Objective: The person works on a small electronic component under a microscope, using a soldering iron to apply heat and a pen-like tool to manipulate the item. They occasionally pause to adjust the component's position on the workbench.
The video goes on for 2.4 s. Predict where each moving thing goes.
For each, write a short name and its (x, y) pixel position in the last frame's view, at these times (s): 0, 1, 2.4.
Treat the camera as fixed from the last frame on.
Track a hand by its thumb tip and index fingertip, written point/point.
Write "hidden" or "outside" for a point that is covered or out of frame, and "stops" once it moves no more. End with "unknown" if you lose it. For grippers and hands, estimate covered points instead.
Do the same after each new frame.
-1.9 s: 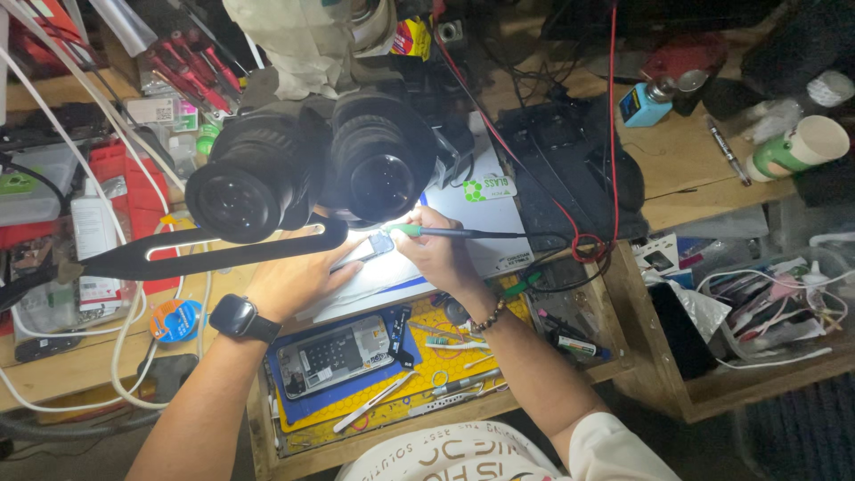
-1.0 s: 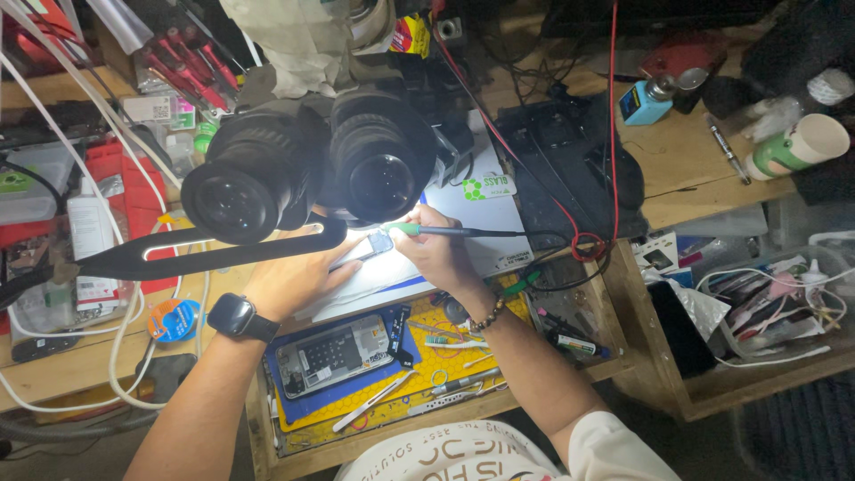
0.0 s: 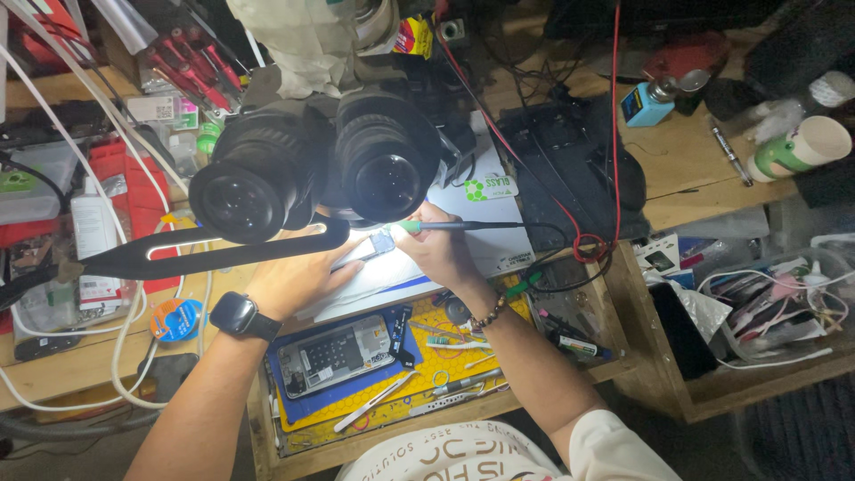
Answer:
green and black pen-like probe tool: (456, 226) (458, 227) (567, 239)
small phone circuit board: (373, 246) (374, 247) (358, 235)
right hand: (396, 232)/(406, 227) (397, 229)/(405, 227) (523, 239)/(523, 223)

